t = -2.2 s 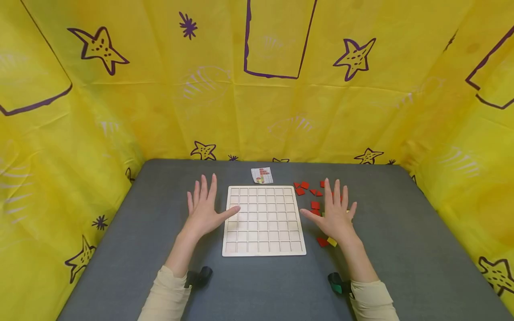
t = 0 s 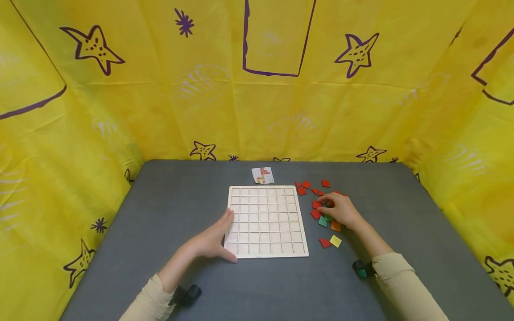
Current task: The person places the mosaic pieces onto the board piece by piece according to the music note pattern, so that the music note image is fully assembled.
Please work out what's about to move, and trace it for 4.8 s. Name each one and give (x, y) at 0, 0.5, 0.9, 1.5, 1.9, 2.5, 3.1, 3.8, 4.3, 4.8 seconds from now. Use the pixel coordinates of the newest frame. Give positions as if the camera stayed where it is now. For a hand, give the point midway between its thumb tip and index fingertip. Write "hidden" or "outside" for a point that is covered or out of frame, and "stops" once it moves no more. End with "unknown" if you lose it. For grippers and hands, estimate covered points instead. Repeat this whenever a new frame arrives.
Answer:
red square tile: (316, 205) (288, 193) (265, 192) stops
red triangle tile: (320, 193) (320, 193) (320, 193) (320, 193) (321, 193) (321, 192) (315, 188) (275, 189) (272, 191) (271, 192)
right hand: (317, 207) (287, 197) (262, 193) (265, 189) (304, 188) (319, 195) (311, 191) (270, 193) (266, 193) (271, 189)

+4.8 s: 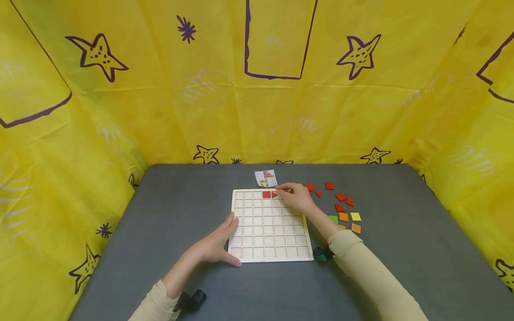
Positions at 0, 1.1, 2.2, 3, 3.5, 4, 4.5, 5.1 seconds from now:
red square tile: (311, 187) (310, 187) (290, 189) (267, 202) stops
right hand: (274, 192) (310, 188) (289, 192) (266, 206) (272, 202) (295, 197) (303, 195) (304, 197)

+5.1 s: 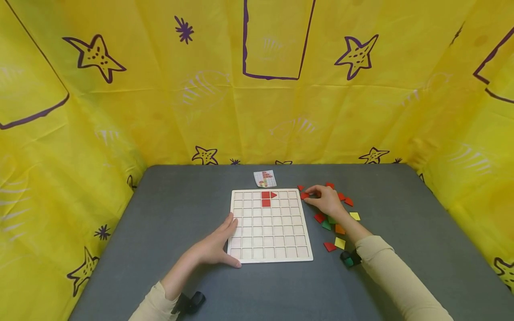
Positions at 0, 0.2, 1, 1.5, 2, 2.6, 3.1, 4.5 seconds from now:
red square tile: (304, 195) (304, 194) (278, 201) stops
red triangle tile: (318, 194) (318, 194) (318, 194) (318, 194) (318, 194) (318, 194) (318, 194) (286, 200)
right hand: (303, 197) (304, 196) (277, 203) (274, 204) (278, 204) (314, 196) (318, 195) (283, 202)

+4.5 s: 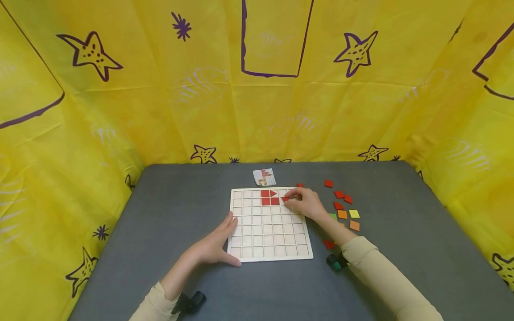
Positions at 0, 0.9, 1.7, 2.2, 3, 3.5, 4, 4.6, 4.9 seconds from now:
red square tile: (339, 193) (339, 193) (339, 193) (337, 194) (319, 195) (286, 204) (269, 210) stops
right hand: (282, 201) (289, 197) (337, 194) (337, 195) (318, 197) (286, 206) (268, 212) stops

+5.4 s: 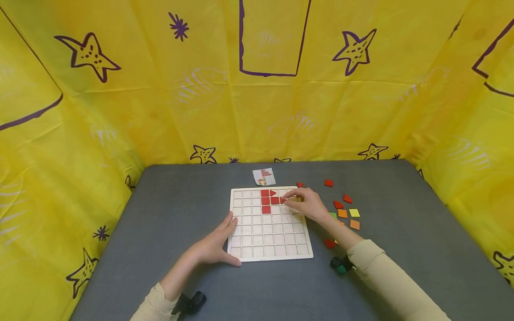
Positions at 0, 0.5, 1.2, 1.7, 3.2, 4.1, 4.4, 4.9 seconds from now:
red square tile: (328, 183) (328, 183) (328, 184) (323, 186) (275, 209) stops
right hand: (282, 202) (321, 189) (328, 184) (322, 187) (273, 213) (295, 198) (316, 199) (317, 215)

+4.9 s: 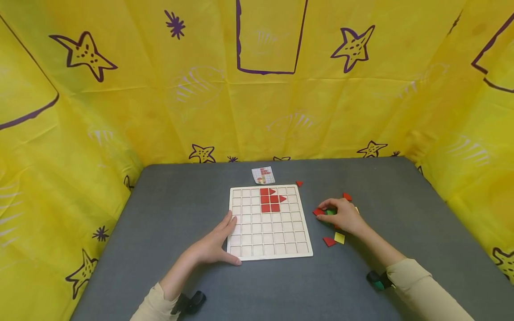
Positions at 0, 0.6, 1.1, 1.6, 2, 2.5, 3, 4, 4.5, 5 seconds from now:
red square tile: (318, 212) (313, 210) (292, 207) (285, 208) stops
red triangle tile: (300, 183) (300, 183) (300, 183) (300, 183) (300, 183) (300, 183) (300, 183) (297, 198) (294, 206) (292, 206)
right hand: (317, 214) (312, 212) (291, 209) (284, 209) (284, 209) (295, 191) (298, 184) (294, 201) (291, 209) (294, 206)

